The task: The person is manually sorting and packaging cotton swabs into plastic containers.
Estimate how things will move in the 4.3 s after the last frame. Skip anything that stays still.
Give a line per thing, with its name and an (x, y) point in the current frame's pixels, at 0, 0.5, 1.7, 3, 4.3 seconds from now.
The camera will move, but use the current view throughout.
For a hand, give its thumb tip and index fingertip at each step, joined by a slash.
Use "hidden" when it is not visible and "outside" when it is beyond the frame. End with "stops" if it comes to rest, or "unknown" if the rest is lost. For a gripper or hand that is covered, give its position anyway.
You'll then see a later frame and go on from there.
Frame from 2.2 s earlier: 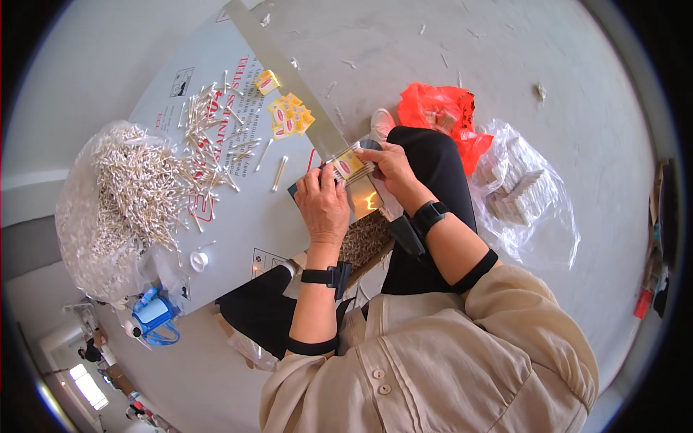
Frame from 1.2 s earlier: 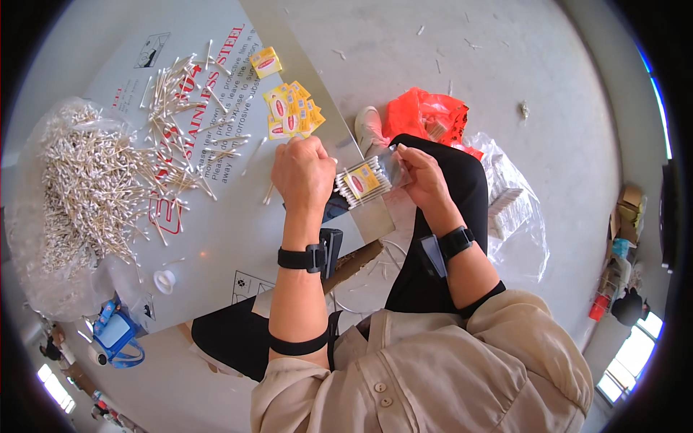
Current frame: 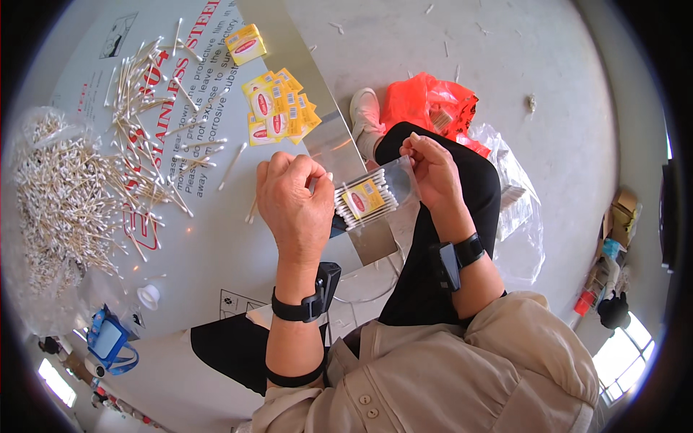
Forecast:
left hand: (321, 179)/(318, 180) (316, 181)/(315, 186) (320, 265)/(313, 265) (330, 276)/(321, 270) (314, 271)/(304, 267)
right hand: (415, 133)/(410, 140) (416, 135)/(412, 144) (418, 166)/(415, 169) (356, 257)/(362, 212) (366, 250)/(355, 212)

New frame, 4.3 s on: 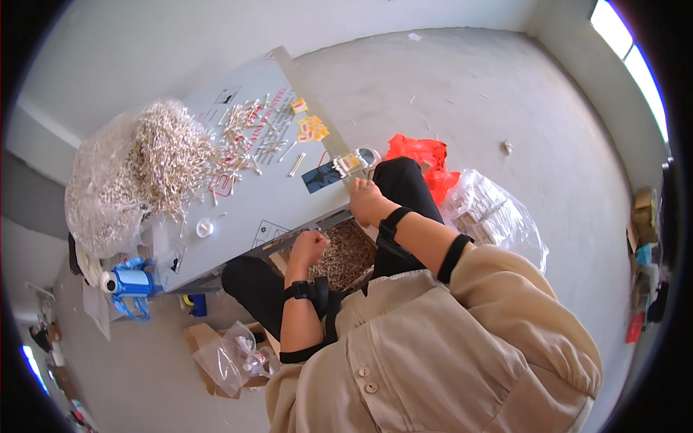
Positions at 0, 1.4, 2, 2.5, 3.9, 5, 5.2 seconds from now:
row of wooden cotton swabs: hidden hidden hidden (293, 203) (289, 190) stops
left hand: (329, 242)/(322, 243) (262, 195)/(260, 195) (278, 158)/(275, 147) (282, 183)/(280, 177) (275, 193)/(259, 185) (302, 199)/(277, 183) (273, 190)/(260, 183)
right hand: (365, 224)/(357, 197) (296, 197)/(298, 195) (302, 199)/(298, 184) (304, 182)/(301, 178) (301, 173)/(296, 166) (309, 172)/(302, 168) (306, 171)/(299, 167)

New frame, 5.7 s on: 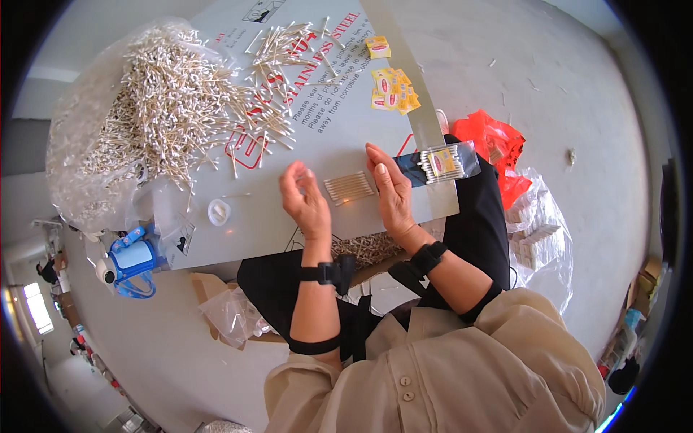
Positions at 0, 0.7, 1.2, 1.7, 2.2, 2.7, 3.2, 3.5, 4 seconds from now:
small bunch of cotton swabs: hidden hidden (279, 124) (318, 143) (337, 147) (337, 147) (340, 156) stops
left hand: (308, 168)/(299, 158) (301, 170)/(300, 168) (288, 131)/(274, 139) (314, 158)/(307, 159) (330, 166)/(335, 141) (331, 151)/(330, 143) (325, 161)/(323, 155) (328, 160)/(325, 155) (333, 167)/(330, 161)
right hand: (378, 166)/(366, 151) (379, 162)/(367, 150) (387, 164)/(373, 151) (397, 162)/(384, 152) (420, 149)/(407, 141) (382, 165)/(378, 160) stops

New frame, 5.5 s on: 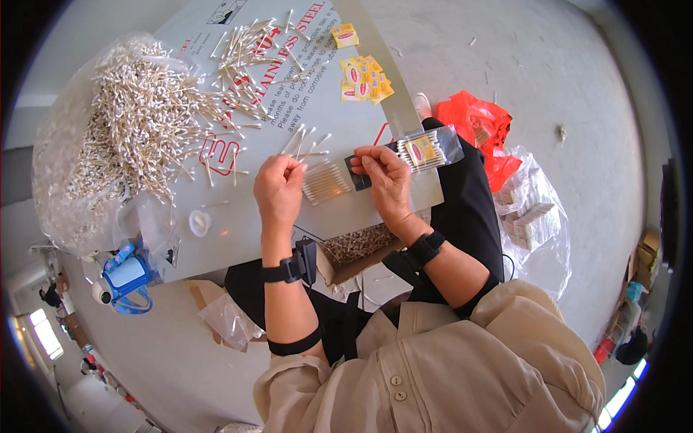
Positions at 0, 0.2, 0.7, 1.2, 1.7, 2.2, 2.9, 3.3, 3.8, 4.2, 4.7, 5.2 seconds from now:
small bunch of cotton swabs: (306, 144) (306, 144) (306, 144) (306, 144) (306, 144) (306, 144) (308, 148) (312, 147) (306, 142) (314, 153) (326, 155) (315, 161)
left hand: (303, 168)/(295, 171) (317, 201)/(313, 199) (291, 153)/(285, 153) (284, 153)/(281, 154) (306, 169)/(301, 166) (319, 199)/(314, 195) (299, 161)/(295, 160) (301, 159)/(297, 159) (299, 150)/(292, 143) (316, 167)/(302, 146) (344, 185)/(317, 150) (291, 179)/(271, 159)
right hand: (364, 155)/(357, 151) (366, 154)/(358, 151) (354, 173)/(352, 167) (323, 212)/(330, 208) (350, 212)/(352, 208) (363, 186)/(370, 185) (363, 187)/(370, 185) unknown

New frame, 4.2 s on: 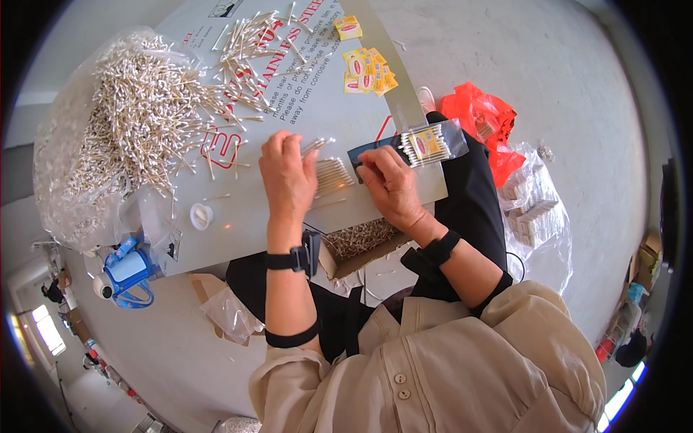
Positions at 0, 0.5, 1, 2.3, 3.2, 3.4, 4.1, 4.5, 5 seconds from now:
left hand: (317, 161)/(303, 140) (345, 178)/(319, 144) (291, 173)/(271, 152) (360, 198)/(325, 160) (331, 189)/(330, 183) (328, 192)/(327, 186) (317, 187)/(318, 180) (317, 188)/(321, 183) (313, 192)/(320, 184)
right hand: (363, 172)/(365, 165) (351, 134)/(338, 118) (345, 140)/(337, 120) (371, 148)/(354, 135) (373, 146)/(358, 135) (386, 146)/(368, 138) (342, 229)/(345, 239) (327, 244)/(330, 247) (329, 244)/(329, 246)

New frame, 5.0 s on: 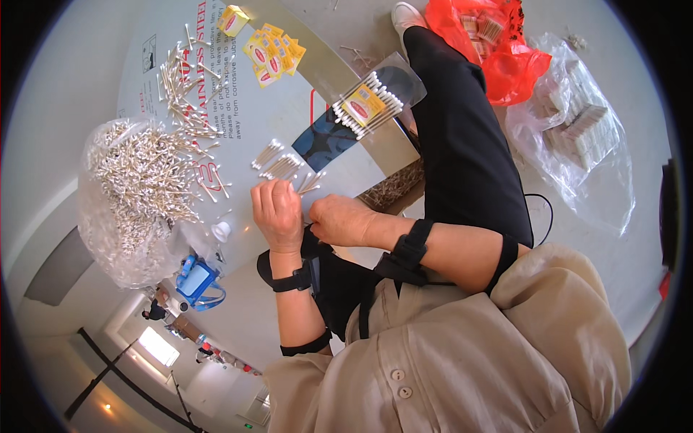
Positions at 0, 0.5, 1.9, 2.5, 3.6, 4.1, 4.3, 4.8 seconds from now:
row of wooden cotton swabs: (285, 168) (285, 168) (285, 168) (285, 168) (290, 165) (297, 166) stops
small bunch of cotton swabs: (267, 154) (267, 154) (267, 154) (267, 154) (270, 152) (281, 153) stops
left hand: (288, 186)/(286, 182) (279, 197)/(275, 193) (294, 191)/(292, 190) (266, 207)/(249, 195) (232, 175)/(229, 149) (245, 176)/(244, 146) (253, 190)/(246, 165) (247, 180)/(245, 149)
right hand: (319, 229)/(324, 228) (304, 217)/(313, 223) (322, 229)/(335, 236) (317, 183)/(319, 184) (277, 126)/(270, 107) (290, 130)/(283, 112) stops

